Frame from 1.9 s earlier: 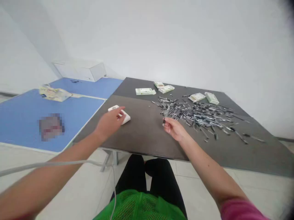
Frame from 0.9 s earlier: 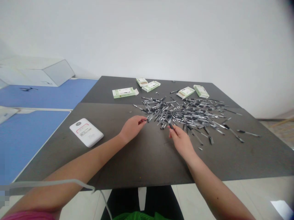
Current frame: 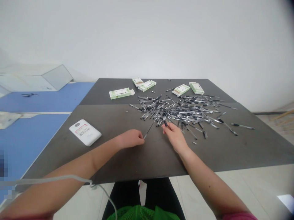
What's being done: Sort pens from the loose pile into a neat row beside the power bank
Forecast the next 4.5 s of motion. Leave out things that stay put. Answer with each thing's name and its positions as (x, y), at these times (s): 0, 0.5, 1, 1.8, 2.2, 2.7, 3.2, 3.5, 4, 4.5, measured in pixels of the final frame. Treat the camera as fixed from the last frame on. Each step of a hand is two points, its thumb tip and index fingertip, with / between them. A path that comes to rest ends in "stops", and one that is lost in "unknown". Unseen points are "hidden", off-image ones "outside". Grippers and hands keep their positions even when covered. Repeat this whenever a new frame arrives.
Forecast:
clear pen with black grip: (166, 124) (149, 127) (142, 134) (144, 132) (161, 119) (165, 117) (166, 118) (164, 118) (152, 127) (148, 131)
thin pen ink refill: (148, 131) (145, 128) (122, 119) (141, 129) hidden hidden hidden hidden hidden hidden
left hand: (143, 141)/(142, 144) (139, 124)/(143, 125) (117, 115)/(119, 116) (141, 131)/(146, 129) (146, 118)/(147, 117) (157, 120)/(156, 120) (158, 119)/(156, 119) (157, 119)/(155, 119) (138, 126)/(137, 126) (138, 128)/(138, 128)
right hand: (163, 126)/(161, 128) (143, 129)/(144, 135) (142, 136)/(138, 139) (142, 135)/(142, 142) (164, 118)/(159, 119) (170, 115)/(164, 116) (169, 115)/(164, 116) (166, 116)/(161, 117) (150, 129)/(145, 128) (147, 133)/(143, 133)

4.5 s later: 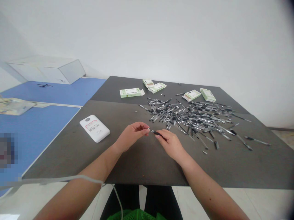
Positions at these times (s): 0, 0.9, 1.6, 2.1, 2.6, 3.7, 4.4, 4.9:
clear pen with black grip: (158, 134) (157, 136) (159, 140) (158, 137) (168, 131) (168, 133) (162, 135) (156, 136)
left hand: (150, 130)/(149, 129) (152, 133)/(154, 132) (152, 131)/(154, 133) (152, 129)/(155, 130) (149, 114)/(149, 115) (146, 125)/(146, 126) (153, 123)/(151, 124) (154, 128)/(152, 129)
right hand: (157, 136)/(153, 135) (155, 138)/(150, 141) (156, 136)/(152, 142) (155, 136)/(152, 140) (164, 128)/(161, 130) (163, 128)/(160, 131) (156, 134)/(154, 138) (151, 136)/(150, 142)

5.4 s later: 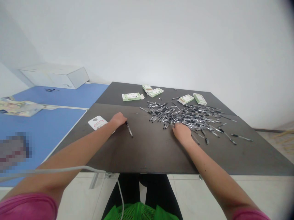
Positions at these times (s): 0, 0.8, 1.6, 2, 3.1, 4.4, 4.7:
clear pen with black grip: (129, 129) (136, 125) stops
clear pen with black grip: hidden (176, 119) (190, 120) (186, 119) (160, 130) (155, 132) (155, 132)
left hand: (127, 119)/(127, 120) (143, 113)/(144, 112) (169, 115)/(168, 115) (169, 115)/(167, 115) (136, 114)/(138, 116) stops
right hand: (175, 127)/(176, 129) (175, 119)/(173, 122) (191, 116)/(189, 119) (186, 117)/(183, 119) (160, 133)/(159, 135) (158, 137)/(158, 140) (158, 136)/(159, 139)

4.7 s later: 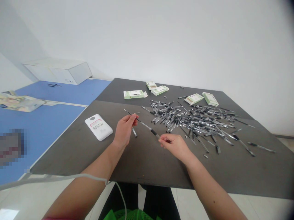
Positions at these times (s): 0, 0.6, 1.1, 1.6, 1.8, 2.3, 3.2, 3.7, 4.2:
clear pen with black grip: (157, 136) (167, 128) (169, 127) (183, 119) (195, 117) (232, 117) (206, 116) (162, 130) (160, 131)
left hand: (136, 115)/(138, 118) (147, 121)/(148, 116) (138, 113)/(139, 113) (146, 104)/(148, 102) (151, 101)/(153, 97) (173, 113)/(174, 113) (184, 129)/(182, 129) (148, 122)/(147, 120) (151, 127)/(150, 125)
right hand: (160, 141)/(161, 145) (165, 131)/(164, 132) (168, 129)/(166, 129) (181, 123)/(178, 124) (194, 120)/(191, 121) (227, 121)/(222, 122) (203, 119)/(201, 119) (164, 135)/(162, 134) (164, 135)/(162, 134)

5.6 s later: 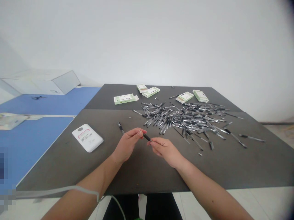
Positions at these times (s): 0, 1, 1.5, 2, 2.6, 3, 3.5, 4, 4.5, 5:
clear pen with black grip: (149, 139) (173, 125) (168, 128) (151, 136) (151, 133) (131, 130) (124, 131) stops
clear pen with black grip: hidden hidden hidden hidden hidden hidden (148, 123) (149, 138) (150, 136) (183, 131)
clear pen cap with black clip: hidden hidden (150, 123) (140, 125) (146, 127) hidden hidden hidden hidden hidden
left hand: (142, 133)/(145, 133) (153, 125)/(152, 125) (150, 125)/(150, 127) (140, 126)/(141, 125) (147, 127)/(147, 127) (114, 117)/(116, 114) (123, 120)/(126, 117) (145, 132)/(145, 134) (151, 139)/(149, 141) (161, 127)/(161, 127)
right hand: (151, 143)/(148, 146) (174, 123)/(168, 125) (168, 126)/(162, 128) (153, 138)/(150, 142) (153, 137)/(151, 142) (136, 136)/(134, 133) (152, 127)/(148, 127) (148, 153)/(145, 152) (157, 141)/(155, 145) (186, 120)/(182, 126)

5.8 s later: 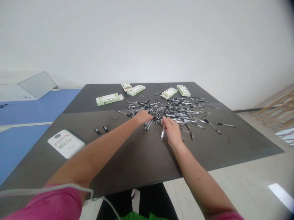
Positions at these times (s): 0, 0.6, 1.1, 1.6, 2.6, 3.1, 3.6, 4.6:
clear pen with black grip: (163, 131) (151, 139) (151, 139) (151, 139) (150, 138) (178, 118) (179, 117) (147, 137)
thin pen ink refill: hidden (140, 117) (141, 117) (141, 117) (147, 122) hidden hidden hidden
right hand: (164, 118)/(162, 125) (145, 133)/(154, 138) (145, 133)/(154, 139) (146, 133)/(155, 138) (146, 132)/(154, 138) (174, 115)/(174, 123) (177, 113)/(177, 123) (142, 139)/(144, 139)

